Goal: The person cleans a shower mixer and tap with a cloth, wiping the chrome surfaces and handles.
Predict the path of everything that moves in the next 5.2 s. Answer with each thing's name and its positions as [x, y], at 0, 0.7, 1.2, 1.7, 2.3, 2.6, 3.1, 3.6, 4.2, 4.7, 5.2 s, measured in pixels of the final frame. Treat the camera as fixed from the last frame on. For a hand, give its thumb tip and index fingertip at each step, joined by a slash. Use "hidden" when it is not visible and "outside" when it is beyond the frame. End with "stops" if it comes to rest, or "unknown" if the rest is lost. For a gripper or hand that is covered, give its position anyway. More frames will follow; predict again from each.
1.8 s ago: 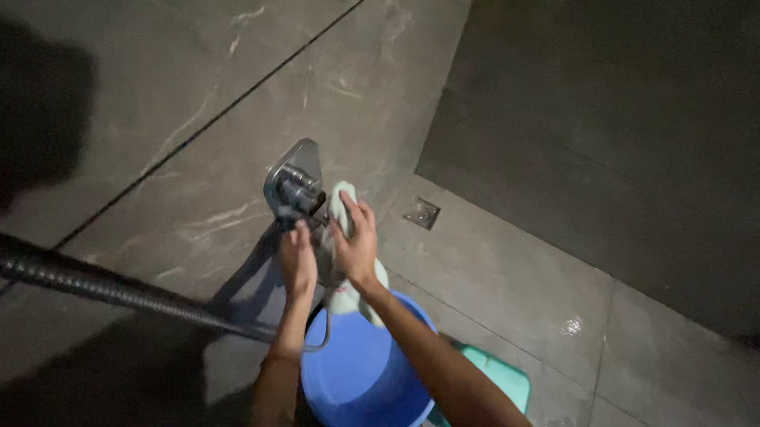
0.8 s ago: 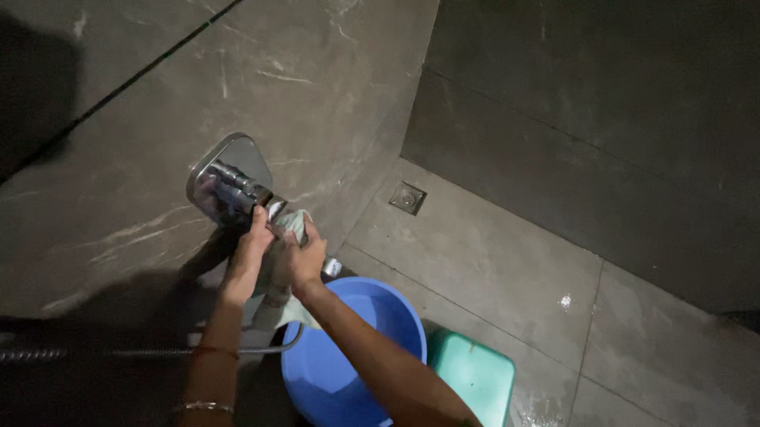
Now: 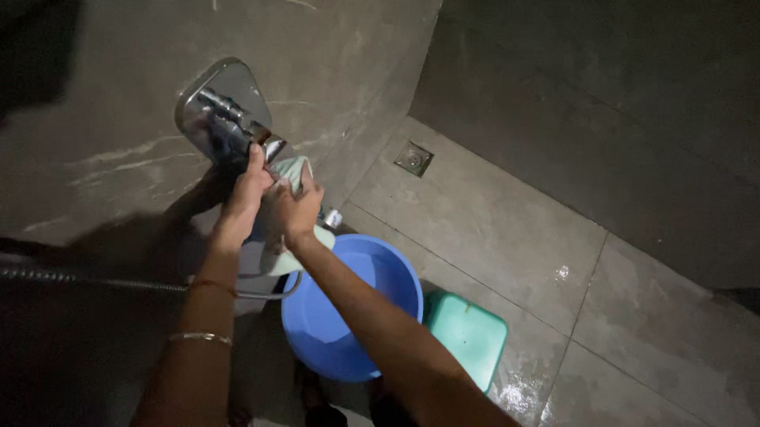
pale green cloth: [290, 217] [289, 203] [304, 213] [277, 214] [268, 214] [267, 219] [271, 212] [303, 213] [285, 213] [295, 218] [297, 229]
left hand: [251, 150]/[268, 179] [252, 149]/[276, 154] [250, 147]/[274, 164] [238, 141]/[258, 171] [240, 142]/[269, 154] [244, 142]/[267, 163] [240, 146]/[271, 163] [203, 158]/[268, 166] [227, 155]/[264, 150] [282, 209]/[263, 198] [251, 194]/[280, 200]
right hand: [283, 180]/[305, 160] [277, 172]/[300, 147] [271, 178]/[298, 150] [267, 176]/[292, 147] [261, 180]/[286, 149] [269, 180]/[290, 154] [267, 178]/[291, 150] [246, 182]/[246, 137] [248, 124]/[246, 104] [267, 163]/[284, 139] [277, 204]/[312, 161]

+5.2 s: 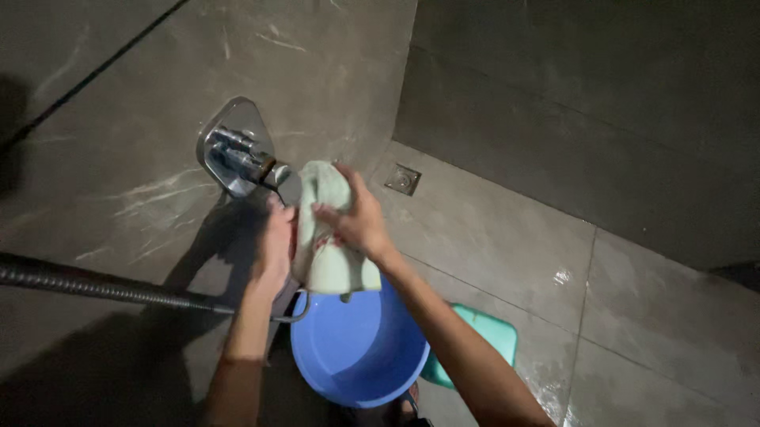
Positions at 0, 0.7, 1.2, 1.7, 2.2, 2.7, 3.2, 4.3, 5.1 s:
pale green cloth: [330, 232] [310, 209] [247, 186] [243, 164] [263, 219] [273, 226] [258, 227] [329, 248] [375, 226]
left hand: [283, 205]/[309, 210] [226, 167]/[227, 160] [205, 175]/[213, 164] [187, 208]/[184, 187] [247, 158]/[239, 133] [254, 108]/[264, 102] [239, 93]/[259, 92] [254, 153]/[254, 127] [303, 228]/[305, 193]
right hand: [314, 208]/[338, 168] [300, 219]/[275, 179] [222, 141]/[249, 92] [183, 138]/[247, 94] [231, 191]/[251, 160] [226, 199]/[250, 159] [248, 219]/[263, 173] [315, 236]/[311, 204] [338, 212]/[328, 190]

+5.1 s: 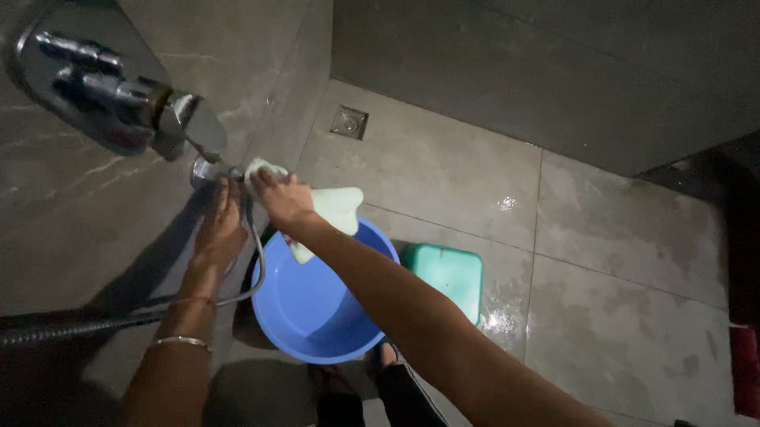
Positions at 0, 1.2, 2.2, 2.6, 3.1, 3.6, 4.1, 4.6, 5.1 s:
pale green cloth: [318, 208] [346, 215] [298, 197] [296, 209] [300, 202] [357, 246] [348, 205] [309, 206] [292, 195]
left hand: [234, 221]/[228, 180] [232, 217]/[227, 185] [230, 221]/[221, 189] [229, 221]/[216, 185] [263, 217]/[229, 188] [331, 211]/[318, 209] [310, 186]/[319, 183] [319, 180]/[327, 174] [295, 261]/[285, 232]
right hand: [272, 198]/[254, 174] [303, 221]/[284, 196] [277, 213]/[254, 186] [254, 201]/[239, 167] [268, 219]/[254, 180] [343, 175]/[352, 153] [373, 196]/[380, 189] [309, 200]/[304, 174] [259, 209]/[244, 173]

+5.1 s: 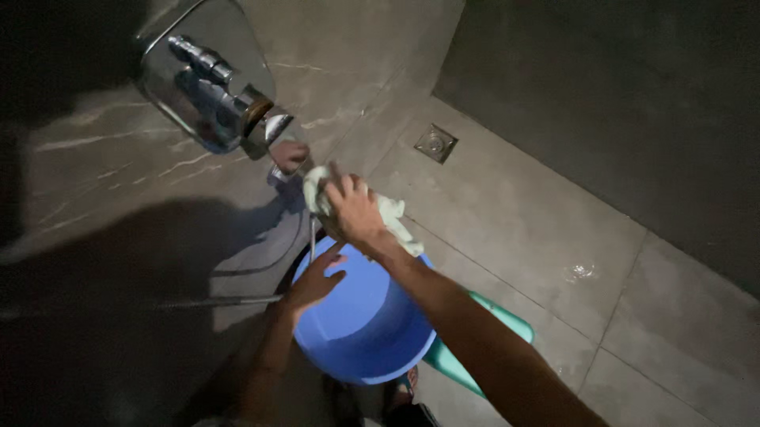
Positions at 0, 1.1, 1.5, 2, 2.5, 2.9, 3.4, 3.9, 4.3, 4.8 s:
pale green cloth: [362, 213] [383, 223] [382, 217] [375, 222] [385, 231] [389, 248] [374, 199] [378, 182] [361, 220] [389, 210]
left hand: [344, 274]/[343, 243] [314, 192]/[316, 186] [314, 187]/[315, 181] [312, 190]/[311, 182] [296, 197]/[298, 181] [309, 226]/[299, 191] [302, 223]/[296, 200] [292, 219]/[285, 202] [308, 206]/[297, 187] [299, 215]/[302, 187]
right hand: [328, 218]/[325, 181] [368, 231]/[343, 210] [362, 226]/[337, 207] [378, 240]/[341, 221] [378, 234]/[344, 217] [366, 218]/[348, 195] [317, 186]/[306, 179] [311, 200]/[299, 176] [316, 176]/[315, 172] [321, 184]/[325, 159]

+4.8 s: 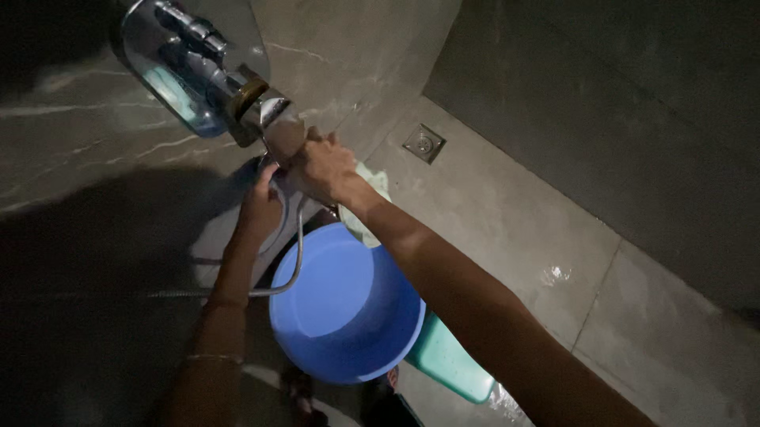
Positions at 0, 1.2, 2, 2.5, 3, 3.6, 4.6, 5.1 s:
pale green cloth: [362, 202] [281, 203] [274, 202] [276, 211] [271, 213] [295, 225] [290, 229] [258, 209]
left hand: [270, 201]/[275, 172] [256, 157]/[247, 138] [248, 157]/[251, 137] [249, 158]/[257, 154] [242, 149]/[249, 138] [246, 183]/[256, 148] [249, 183]/[259, 147] [240, 175]/[254, 139]
right hand: [293, 170]/[300, 144] [262, 160]/[247, 150] [242, 152]/[247, 149] [231, 176]/[247, 157] [232, 185]/[242, 158] [274, 209]/[286, 174] [313, 194]/[328, 171] [261, 194]/[286, 158]

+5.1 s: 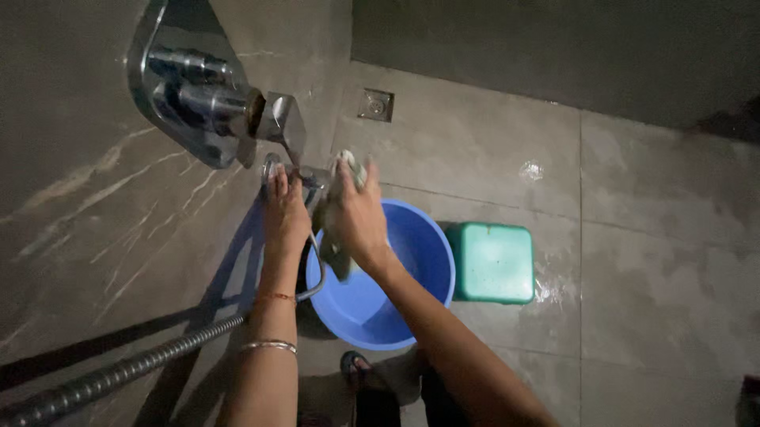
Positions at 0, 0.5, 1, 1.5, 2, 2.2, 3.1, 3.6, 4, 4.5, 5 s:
pale green cloth: [342, 216] [341, 210] [363, 207] [358, 214] [362, 218] [354, 213] [366, 202] [366, 206] [362, 211] [366, 205] [381, 189]
left hand: [297, 204]/[294, 167] [299, 199]/[298, 167] [301, 200]/[300, 167] [297, 205]/[296, 165] [295, 206]/[295, 168] [300, 202]/[298, 172] [301, 206]/[300, 166] [303, 200]/[300, 165] [314, 202]/[303, 165] [317, 193]/[300, 172] [307, 200]/[293, 160]
right hand: [337, 203]/[347, 162] [330, 205]/[324, 173] [323, 194]/[328, 166] [343, 253]/[355, 178] [335, 217]/[331, 181] [329, 213]/[329, 176] [331, 199]/[331, 162] [325, 197]/[329, 166] [331, 196]/[332, 164] [330, 202]/[325, 167] [346, 196]/[333, 167]

